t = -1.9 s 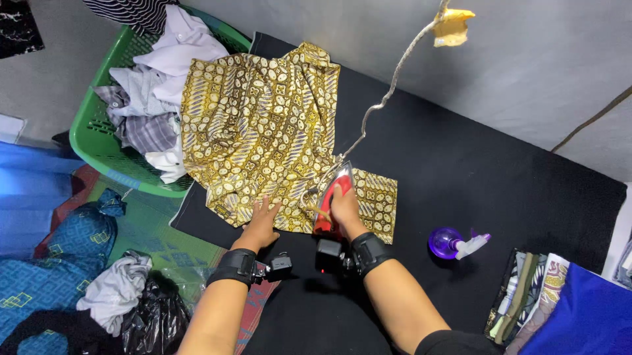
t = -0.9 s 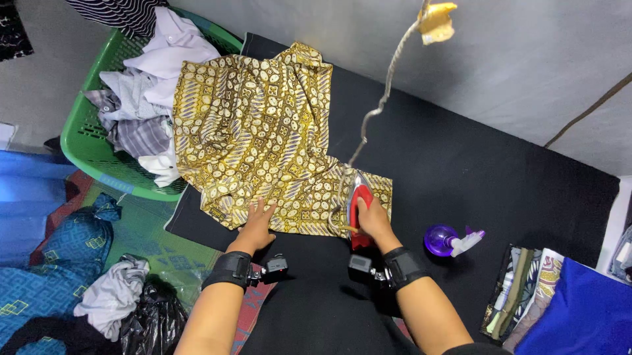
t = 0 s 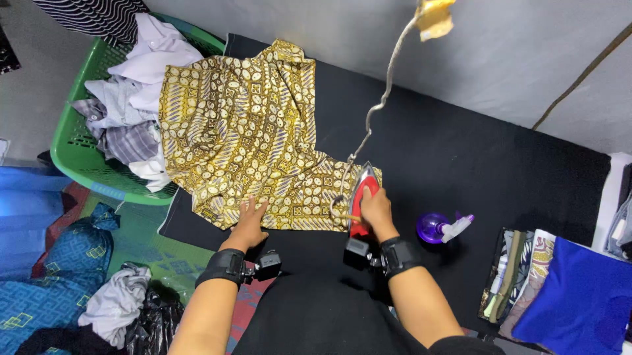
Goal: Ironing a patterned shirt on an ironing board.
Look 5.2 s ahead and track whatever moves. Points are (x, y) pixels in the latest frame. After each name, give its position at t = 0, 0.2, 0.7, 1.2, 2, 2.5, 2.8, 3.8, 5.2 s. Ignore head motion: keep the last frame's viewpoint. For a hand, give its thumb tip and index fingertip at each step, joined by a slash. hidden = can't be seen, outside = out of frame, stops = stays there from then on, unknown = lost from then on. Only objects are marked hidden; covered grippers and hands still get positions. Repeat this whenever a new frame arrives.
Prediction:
red clothes iron: (363, 199) (362, 194) (372, 209) (378, 229) (373, 226) (360, 192) (364, 202) (358, 208) (343, 190)
right hand: (365, 187)/(377, 192) (364, 183)/(376, 187) (376, 196)/(388, 202) (380, 219)/(389, 221) (374, 215)/(384, 218) (359, 182)/(371, 185) (363, 190)/(376, 194) (356, 198)/(368, 198) (339, 181)/(352, 180)

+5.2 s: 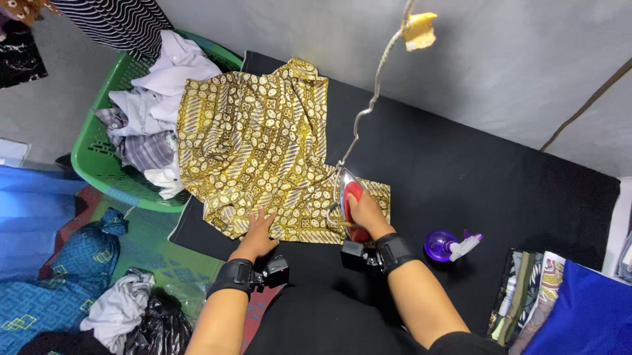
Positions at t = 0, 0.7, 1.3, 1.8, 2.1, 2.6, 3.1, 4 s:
red clothes iron: (353, 203) (348, 202) (329, 214) (323, 213) (320, 218) (323, 211) (314, 224) (325, 211)
right hand: (349, 194)/(361, 194) (346, 194)/(357, 194) (328, 207)/(338, 207) (322, 204)/(320, 211) (320, 205)/(321, 213) (320, 200)/(328, 204) (312, 213)/(322, 217) (325, 199)/(332, 203)

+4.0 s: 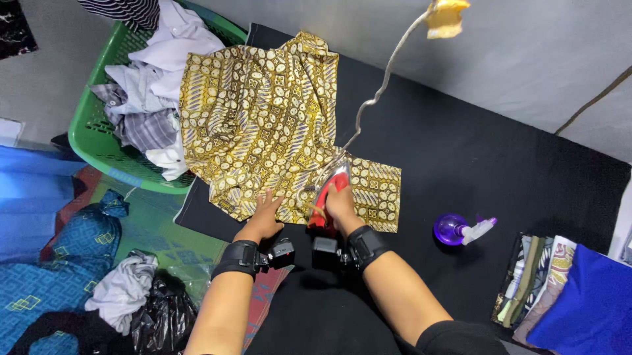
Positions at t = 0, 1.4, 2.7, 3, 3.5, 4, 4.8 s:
red clothes iron: (331, 195) (355, 203) (399, 229) (404, 234) (475, 154) (454, 155) (453, 163)
left hand: (282, 226)/(283, 194) (282, 229)/(283, 198) (279, 231)/(280, 198) (278, 231)/(278, 198) (279, 232)/(279, 199) (276, 233)/(278, 201) (274, 203)/(272, 198)
right hand: (331, 183)/(338, 187) (352, 195)/(366, 193) (402, 218)/(413, 222) (409, 221)/(405, 226) (446, 153)/(461, 154) (420, 166)/(436, 161) (369, 213)/(382, 202)

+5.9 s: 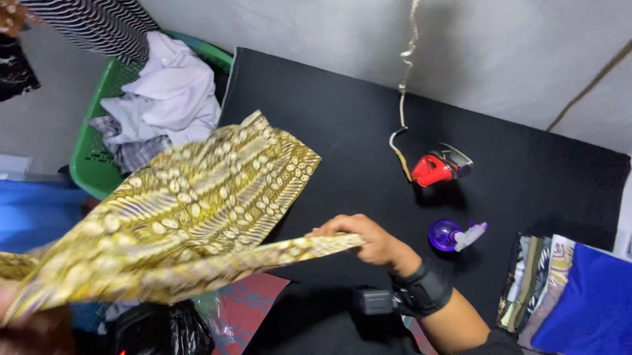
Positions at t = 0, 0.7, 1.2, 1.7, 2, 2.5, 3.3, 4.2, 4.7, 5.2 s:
yellow-brown patterned shirt: (188, 217) (284, 195) (272, 201) (267, 220) (277, 203) (287, 194) (275, 196) (274, 205) (275, 203) (280, 201)
left hand: (80, 240)/(66, 242) (316, 184)/(309, 168) (304, 186)/(296, 179) (276, 202)/(267, 209) (312, 153)/(302, 154) (317, 152)/(315, 148) (301, 226)/(298, 224) (317, 178)/(313, 173) (308, 160)/(301, 156) (332, 179)/(332, 174)
right hand: (339, 247)/(328, 240) (397, 225)/(396, 222) (388, 234)/(390, 228) (383, 234)/(385, 230) (378, 233)/(387, 228) (381, 236)/(394, 231) (380, 231)/(386, 230) (387, 214)/(395, 216) (393, 208)/(396, 212) (380, 211)/(384, 210)

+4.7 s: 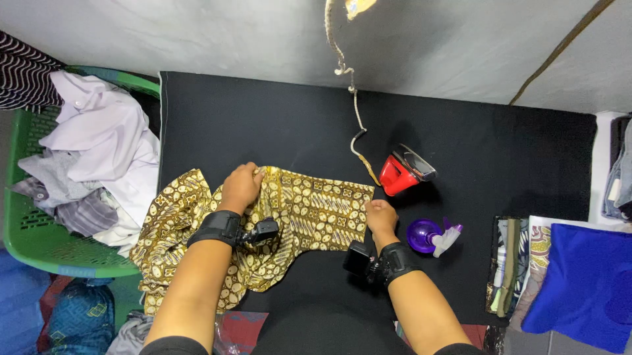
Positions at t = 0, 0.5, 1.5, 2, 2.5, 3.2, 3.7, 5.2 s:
red clothes iron: (405, 171) (405, 171) (405, 171) (405, 171) (405, 171) (395, 206) (356, 232) (353, 213)
left hand: (264, 176)/(255, 173) (292, 195)/(292, 189) (303, 204)/(301, 171) (311, 232)/(320, 183) (303, 233)/(289, 197) (280, 270)/(279, 240) (278, 269)/(280, 234) (276, 267)/(280, 236)
right hand: (366, 202)/(370, 205) (351, 214)/(355, 212) (342, 234)/(344, 212) (349, 247)/(362, 196) (364, 221)/(391, 200) (399, 188)/(400, 191) (356, 213)/(357, 217) (355, 192)/(364, 195)

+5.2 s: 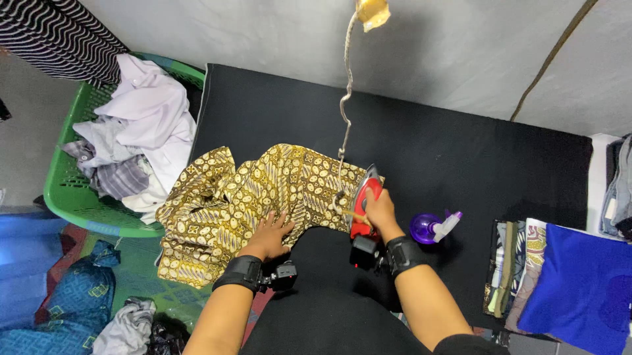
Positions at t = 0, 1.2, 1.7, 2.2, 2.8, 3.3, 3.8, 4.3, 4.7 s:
red clothes iron: (366, 202) (352, 220) (342, 185) (342, 205) (334, 188) (329, 187) (322, 182) (321, 178) (318, 168)
left hand: (288, 250)/(294, 222) (280, 200)/(280, 193) (270, 173)/(250, 159) (258, 177)/(247, 163) (259, 172)/(254, 157) (286, 211)/(280, 186) (284, 212)/(280, 187) stops
right hand: (369, 188)/(377, 193) (355, 209)/(356, 215) (343, 179)/(345, 184) (340, 201)/(344, 195) (332, 179)/(341, 182) (325, 180)/(335, 182) (319, 175)/(328, 172) (317, 171)/(328, 172) (316, 162)/(328, 165)

